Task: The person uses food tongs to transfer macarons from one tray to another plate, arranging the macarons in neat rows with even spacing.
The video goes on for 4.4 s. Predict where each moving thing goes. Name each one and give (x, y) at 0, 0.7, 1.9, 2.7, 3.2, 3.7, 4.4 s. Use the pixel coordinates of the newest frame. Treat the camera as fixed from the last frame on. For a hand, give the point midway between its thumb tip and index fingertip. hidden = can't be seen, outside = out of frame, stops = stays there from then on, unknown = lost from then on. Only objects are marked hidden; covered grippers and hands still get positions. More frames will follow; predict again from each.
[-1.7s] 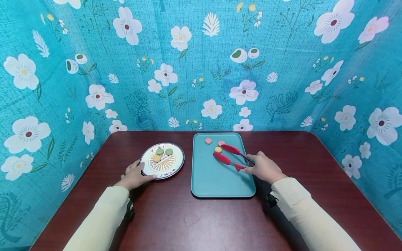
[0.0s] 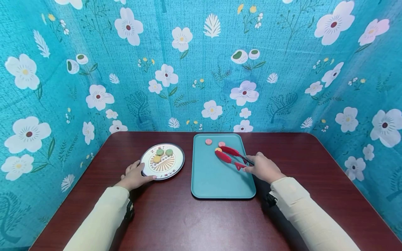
red food tongs: (237, 160) (238, 159) (232, 158) (225, 155) (219, 156) (213, 156) (206, 157)
yellow macaron: (218, 149) (218, 149) (211, 147) (203, 145) (197, 145) (190, 145) (184, 147)
right hand: (249, 164) (250, 164) (245, 163) (237, 161) (231, 161) (225, 161) (217, 162)

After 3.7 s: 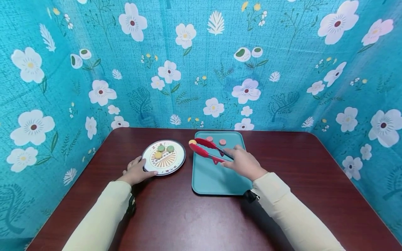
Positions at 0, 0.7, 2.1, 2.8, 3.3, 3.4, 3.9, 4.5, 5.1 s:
red food tongs: (214, 153) (207, 154) (196, 158) (193, 159) (191, 160) stops
yellow macaron: (192, 142) (185, 144) (174, 150) (172, 152) (170, 152) stops
right hand: (226, 158) (218, 159) (205, 162) (201, 163) (199, 162) (198, 162) (197, 163) stops

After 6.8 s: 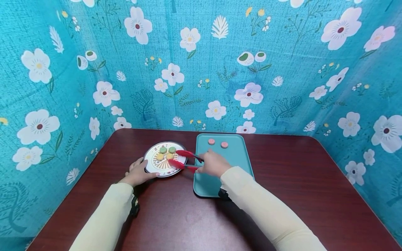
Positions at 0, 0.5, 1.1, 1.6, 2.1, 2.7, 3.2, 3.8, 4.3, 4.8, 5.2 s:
red food tongs: (193, 162) (198, 160) (211, 158) (220, 157) (228, 156) (234, 157) (239, 157) (241, 157) (243, 157) stops
right hand: (200, 165) (207, 163) (219, 162) (230, 161) (239, 159) (246, 159) (250, 161) (253, 160) (255, 161) stops

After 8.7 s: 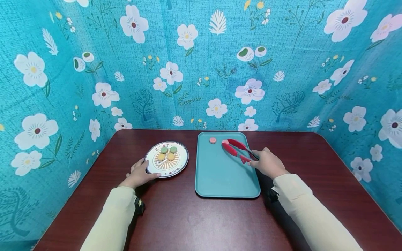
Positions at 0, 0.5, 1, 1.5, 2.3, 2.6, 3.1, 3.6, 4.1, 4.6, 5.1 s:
red food tongs: (244, 154) (244, 154) (243, 154) (239, 155) (233, 154) (231, 154) (226, 153) (220, 152) (215, 152) (209, 155) (206, 156)
pink macaron: (225, 142) (224, 142) (222, 142) (219, 141) (212, 141) (210, 141) (204, 139) (198, 140) (193, 141) (188, 143) (184, 144)
right hand: (255, 158) (255, 159) (254, 159) (250, 159) (244, 159) (243, 159) (237, 158) (231, 158) (225, 158) (220, 159) (217, 160)

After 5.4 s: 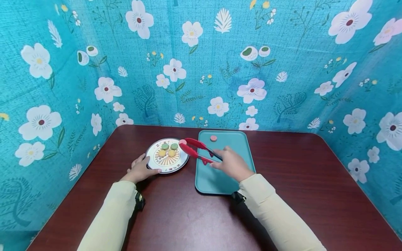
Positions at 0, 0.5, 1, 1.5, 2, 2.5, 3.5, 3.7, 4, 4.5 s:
red food tongs: (205, 154) (199, 157) (194, 158) (191, 160) (188, 162) (185, 163) (182, 165) stops
pink macaron: (183, 142) (177, 146) (172, 149) (168, 151) (165, 154) (162, 157) (159, 159) stops
right hand: (215, 158) (209, 160) (203, 161) (199, 164) (196, 165) (192, 167) (189, 168) stops

